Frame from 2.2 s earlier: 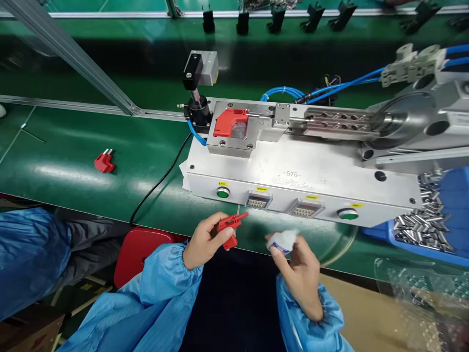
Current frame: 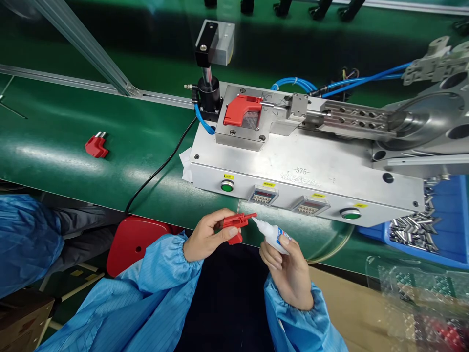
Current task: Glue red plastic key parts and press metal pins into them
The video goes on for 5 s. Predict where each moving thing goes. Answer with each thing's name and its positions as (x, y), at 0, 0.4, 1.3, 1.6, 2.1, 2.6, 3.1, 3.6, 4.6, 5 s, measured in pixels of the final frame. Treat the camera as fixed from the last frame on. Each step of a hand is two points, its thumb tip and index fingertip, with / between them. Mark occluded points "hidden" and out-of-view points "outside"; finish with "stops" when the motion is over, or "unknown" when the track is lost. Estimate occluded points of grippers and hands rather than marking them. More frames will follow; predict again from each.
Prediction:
white glue bottle: (273, 236) (287, 249) (280, 246) (280, 245) (276, 241) (282, 235) (287, 237) stops
red plastic key part: (234, 227) (230, 225) (231, 226) (231, 226) (230, 223) (229, 224) (215, 216) (220, 217) (228, 209) (231, 212)
small metal pin: hidden hidden hidden hidden hidden hidden hidden hidden (278, 97) (286, 103)
left hand: (241, 226)/(242, 225) (239, 223)/(238, 225) (238, 225)/(238, 226) (238, 225)/(238, 226) (238, 219)/(237, 221) (234, 221)/(233, 214) (226, 220)/(220, 210) (230, 220)/(226, 207) (234, 213)/(233, 207) (234, 216)/(236, 210)
right hand: (277, 230)/(277, 250) (281, 242)/(279, 256) (272, 240)/(273, 251) (271, 240)/(273, 250) (268, 237)/(267, 238) (273, 235)/(273, 225) (295, 254)/(305, 234) (402, 207)/(414, 214) (283, 93)/(278, 101) (293, 105)/(283, 111)

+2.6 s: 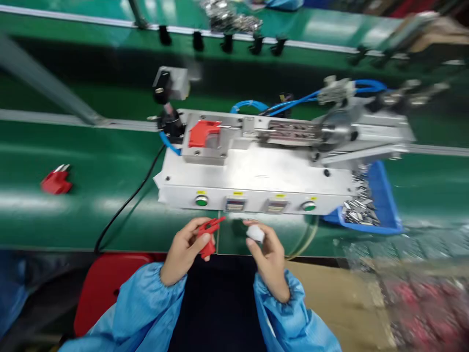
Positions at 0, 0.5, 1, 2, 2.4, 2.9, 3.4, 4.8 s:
red plastic key part: (207, 235) (196, 230) (201, 230) (207, 220) (211, 223) (213, 220) (202, 178) (211, 133)
red plastic key part: (203, 132) (203, 132) (203, 132) (203, 132) (203, 132) (203, 124) (270, 174) (277, 176)
left hand: (210, 231)/(210, 224) (206, 231)/(200, 223) (209, 230)/(205, 219) (212, 223)/(211, 217) (213, 226)/(214, 219) (217, 222)/(217, 215) (199, 187)/(208, 169) (204, 198)/(210, 196)
right hand: (247, 235)/(247, 226) (271, 248)/(275, 228) (341, 190)/(349, 195) (231, 115)/(229, 121) (240, 124)/(234, 128) (217, 105)/(212, 114) (283, 171)/(281, 174) unknown

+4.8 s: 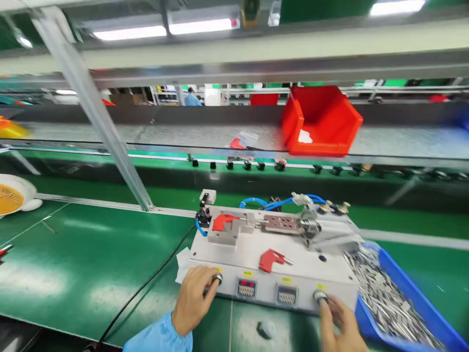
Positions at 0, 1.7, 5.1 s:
red plastic key part: (270, 259) (103, 256) hidden
left hand: (212, 277)/(217, 276) (105, 253)/(102, 257) unknown

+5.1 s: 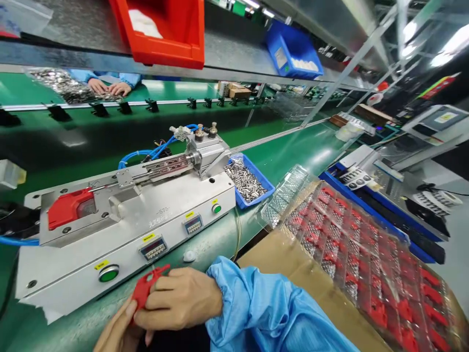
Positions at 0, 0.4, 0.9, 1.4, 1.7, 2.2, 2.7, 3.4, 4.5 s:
white glue bottle: (190, 256) (190, 256) (197, 244) (188, 256) (186, 256) (185, 257) (184, 260) (193, 245) (187, 244)
red plastic key part: (146, 286) (126, 293) (144, 271) (142, 275) (139, 276) (144, 277) (144, 274) (140, 291) (159, 289)
right hand: (139, 327)/(141, 313) (189, 259)/(194, 228) (188, 249)/(189, 244) (179, 257)/(181, 255) (178, 260)/(181, 258) (179, 261)/(180, 259) (179, 261)/(181, 259) (187, 251)/(188, 246) (236, 185)/(241, 186)

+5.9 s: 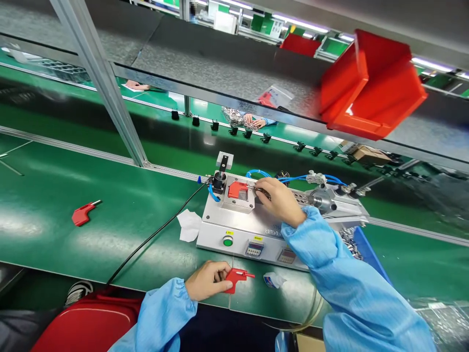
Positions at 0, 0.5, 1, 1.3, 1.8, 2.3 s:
red plastic key part: (237, 189) (237, 189) (273, 218) (280, 228) stops
red plastic key part: (235, 279) (235, 277) (229, 271) (238, 189) (241, 187) (235, 190)
left hand: (231, 284)/(230, 281) (231, 284)/(231, 279) (229, 273)/(229, 264) (232, 194)/(239, 183) (235, 187)/(234, 186) (227, 242)/(228, 240)
right hand: (258, 190)/(252, 189) (243, 186)/(239, 187) (282, 212)/(278, 213) (295, 238)/(292, 227) (319, 268)/(314, 257) (316, 265)/(312, 257)

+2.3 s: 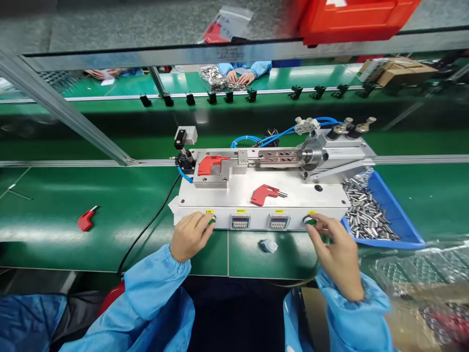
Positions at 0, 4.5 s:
right hand: (311, 224)/(307, 216) outside

